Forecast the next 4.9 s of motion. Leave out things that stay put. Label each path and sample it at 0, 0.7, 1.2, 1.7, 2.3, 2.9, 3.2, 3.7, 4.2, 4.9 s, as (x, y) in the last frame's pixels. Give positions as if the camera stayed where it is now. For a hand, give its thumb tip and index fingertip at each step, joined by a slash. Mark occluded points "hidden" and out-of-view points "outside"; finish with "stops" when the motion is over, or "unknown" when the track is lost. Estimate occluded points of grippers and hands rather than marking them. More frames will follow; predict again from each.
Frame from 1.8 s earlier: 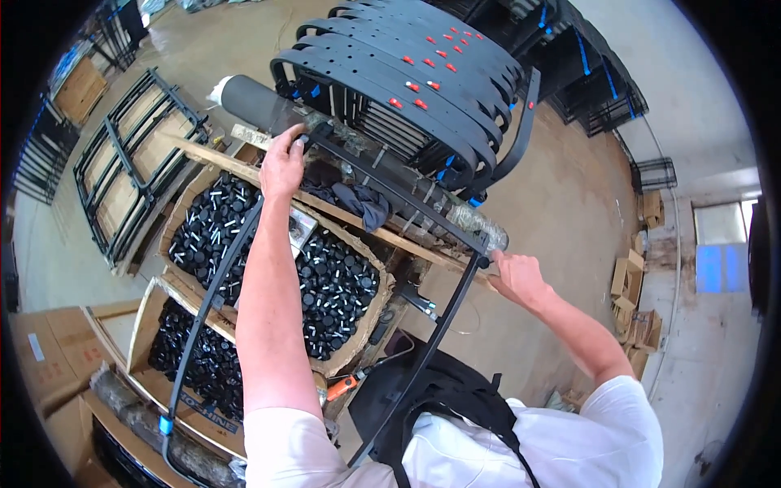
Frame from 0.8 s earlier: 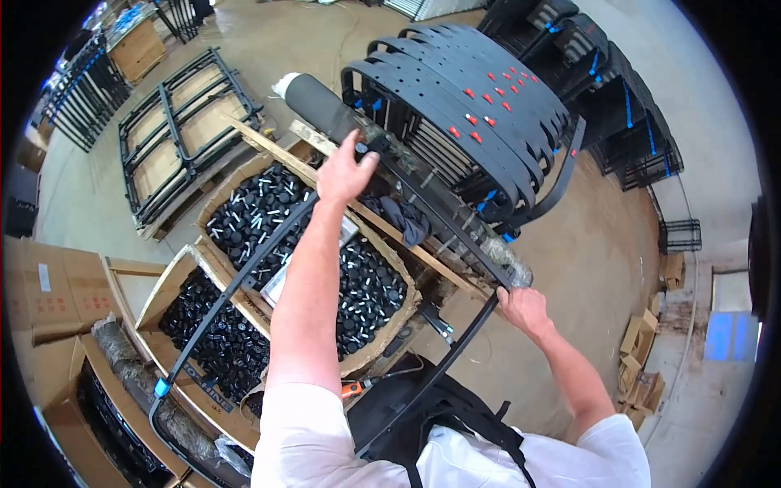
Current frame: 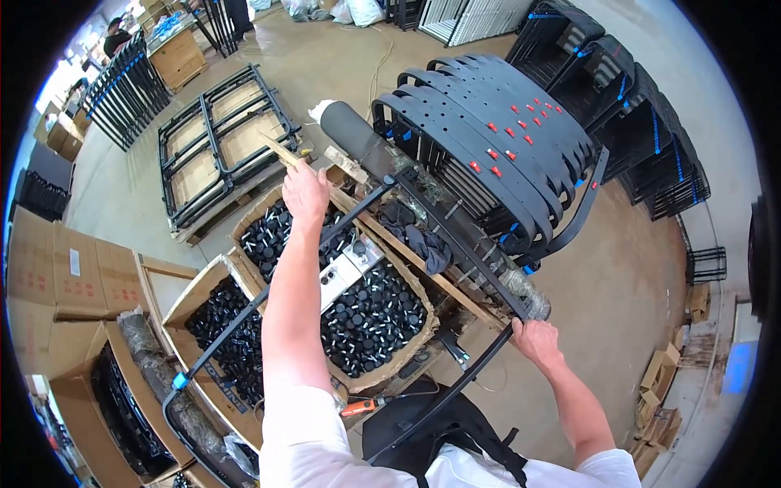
black metal tube frame with blue tape: (342, 323) (342, 335) (339, 331) (345, 328) (338, 359) (338, 359) (338, 359) (331, 360) (329, 355) (320, 345)
black threaded foot knob: hidden hidden hidden (321, 233) (372, 391) (352, 420) (349, 421) (350, 433) (359, 448) (393, 445)
black threaded foot knob: hidden hidden hidden hidden hidden (299, 243) (277, 241) (257, 290) (254, 288) (234, 279)
left hand: (323, 166)/(305, 160) (403, 186)/(384, 178) (323, 243)/(316, 232) (338, 241)/(333, 233) (377, 391)/(370, 378) (355, 425)/(348, 411) (354, 427)/(347, 413) (355, 440)/(349, 424) (367, 454)/(357, 441) (402, 450)/(390, 440)
right hand: (517, 321)/(527, 336) (517, 325)/(530, 329) (518, 322)/(530, 327) (523, 321)/(535, 326) (302, 241)/(299, 238) (308, 254)/(307, 246) (282, 251)/(275, 242) (266, 295)/(253, 288) (243, 291)/(258, 277) (237, 290)/(230, 277)

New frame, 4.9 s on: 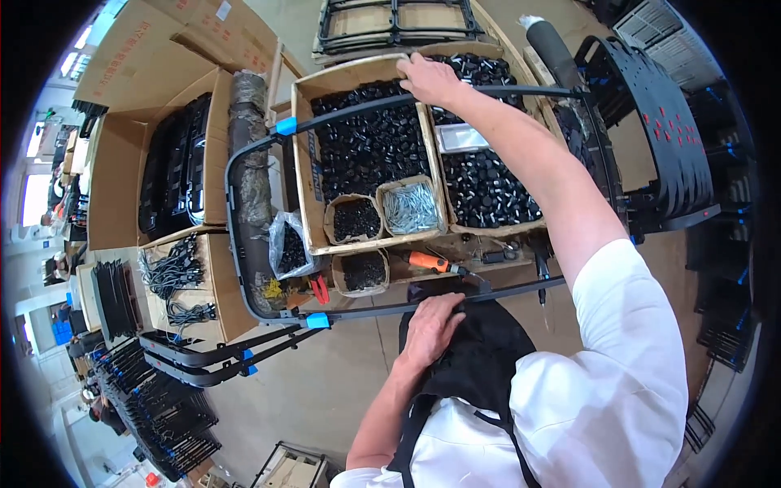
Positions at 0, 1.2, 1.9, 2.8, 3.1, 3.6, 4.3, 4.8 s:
black metal tube frame with blue tape: (421, 195) (416, 195) (422, 195) (418, 193) (418, 201) (414, 201) (407, 198) (396, 212)
black threaded foot knob: (459, 305) (467, 297) (468, 297) (465, 294) (477, 301) (463, 296) (469, 288) hidden
black threaded foot knob: (406, 76) (424, 85) (431, 81) (429, 79) (429, 89) (427, 83) (422, 91) hidden
left hand: (461, 317)/(460, 297) (469, 306)/(471, 296) (470, 313)/(473, 291) (464, 300)/(470, 286) (476, 308)/(480, 298) (470, 307)/(464, 287) (477, 304)/(472, 285) (232, 300)/(225, 301)
right hand: (404, 84)/(403, 72) (416, 83)/(430, 80) (443, 88)/(444, 82) (437, 80)/(440, 77) (434, 86)/(433, 81) (436, 86)/(439, 82) (423, 91)/(422, 81) (446, 247)/(450, 233)

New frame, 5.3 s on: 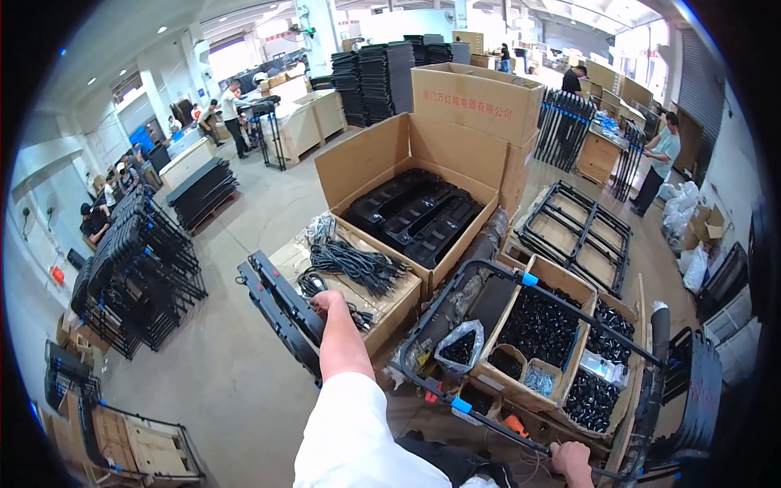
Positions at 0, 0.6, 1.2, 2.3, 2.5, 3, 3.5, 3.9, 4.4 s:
black power cord: (317, 288) (310, 246) (454, 337) (491, 397) stops
left hand: (321, 298)/(314, 302) (314, 240)/(314, 242) (460, 332)/(456, 337) (486, 407)/(477, 402) stops
right hand: (554, 448)/(563, 459) (554, 445)/(568, 449) (552, 470)/(562, 459) (553, 445)/(564, 444) (558, 446)/(569, 446) (548, 463)/(567, 462) (557, 464)/(566, 454) (548, 461)/(560, 455) (550, 444)/(559, 449)

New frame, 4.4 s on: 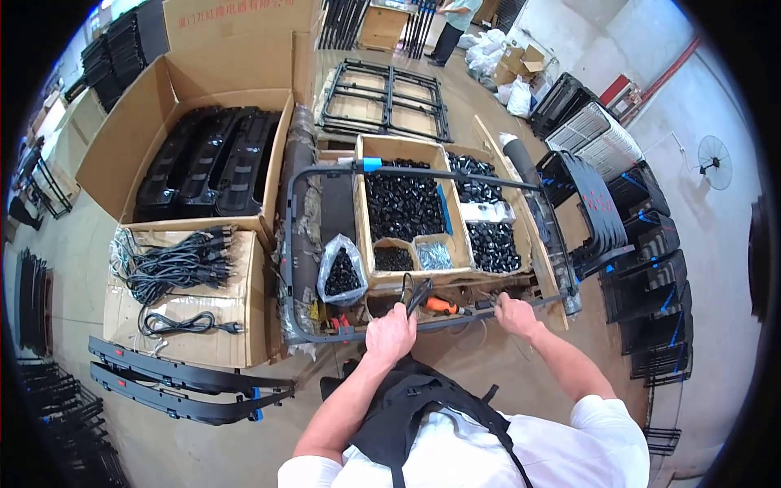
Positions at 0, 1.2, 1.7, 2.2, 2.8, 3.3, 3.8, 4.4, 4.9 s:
black power cord: (412, 299) (410, 295) (411, 299) (411, 298) (412, 298) (433, 309) (430, 310) (451, 330) (455, 353)
right hand: (492, 307)/(502, 306) (496, 328)/(507, 317) (508, 332)/(511, 326) (510, 323)/(512, 320) (493, 316)/(501, 308) (448, 246)/(427, 250) (469, 213)/(464, 215) (504, 194)/(496, 197) (460, 347)/(453, 362)

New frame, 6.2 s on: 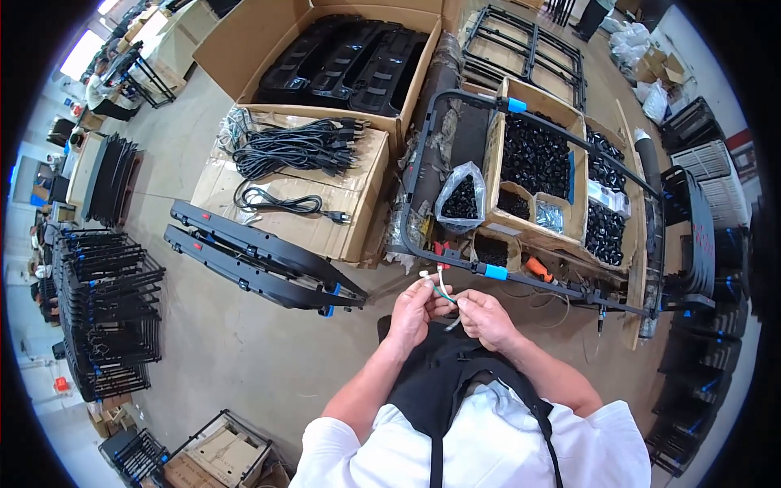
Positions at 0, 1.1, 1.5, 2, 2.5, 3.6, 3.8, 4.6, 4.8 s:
black power cord: (451, 301) (435, 301) (437, 295) (431, 291) (431, 290) (431, 282) (428, 280) (428, 246) (427, 246)
left hand: (428, 280)/(440, 281) (431, 283)/(440, 285) (434, 275)/(445, 275) (432, 271)/(438, 276) (427, 270)/(433, 275) (419, 304)/(426, 310) (413, 303)/(424, 308) (420, 280)/(426, 279) (422, 278)/(427, 278)
right hand: (461, 300)/(453, 308) (444, 302)/(439, 311) (447, 295)/(442, 302) (439, 291)/(434, 301) (439, 293)/(432, 300) (444, 248)/(454, 256) (431, 236)/(432, 246) (451, 190)/(456, 184) (432, 215)/(435, 227)

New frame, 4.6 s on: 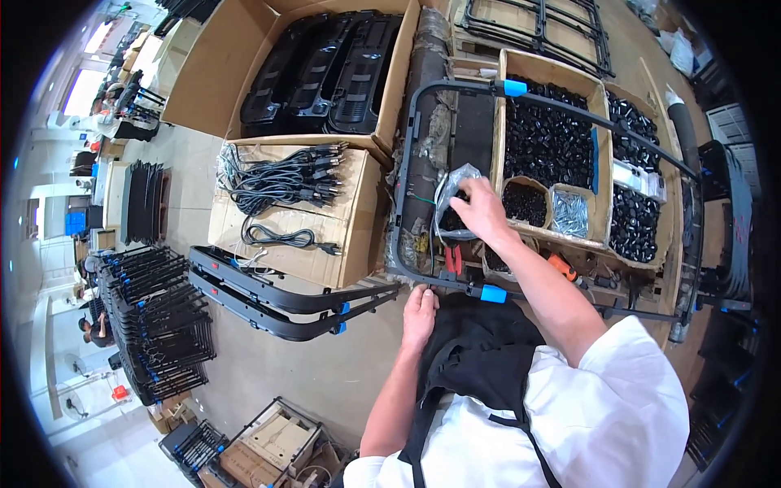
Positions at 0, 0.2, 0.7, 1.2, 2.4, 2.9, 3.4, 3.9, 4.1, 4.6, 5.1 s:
black power cord: (432, 259) (432, 258) (429, 252) (434, 243) (441, 239) (436, 249) (443, 271) (437, 285) (436, 281) (424, 285) (423, 291)
small black plastic cord clip: hidden hidden hidden (469, 197) (439, 257) (422, 289) (459, 297) (440, 287) (435, 292) (424, 286) (425, 291)
left hand: (428, 292)/(435, 289) (429, 290)/(436, 288) (433, 283)/(439, 285) (435, 280)/(442, 282) (442, 276)/(448, 281) (441, 284)/(446, 277) (440, 277)/(441, 276) (437, 280)/(441, 283) (435, 289)/(439, 293) (429, 292)/(431, 286) (429, 294)/(435, 299)
right hand: (451, 198)/(459, 188) (433, 228)/(440, 236) (420, 213)/(424, 213) (472, 200)/(472, 199) (443, 264)/(444, 255) (420, 301)/(423, 292) (457, 294)/(454, 295) (444, 282)/(437, 283) (442, 299)/(445, 291) (429, 292)/(424, 285) (428, 296)/(421, 292)

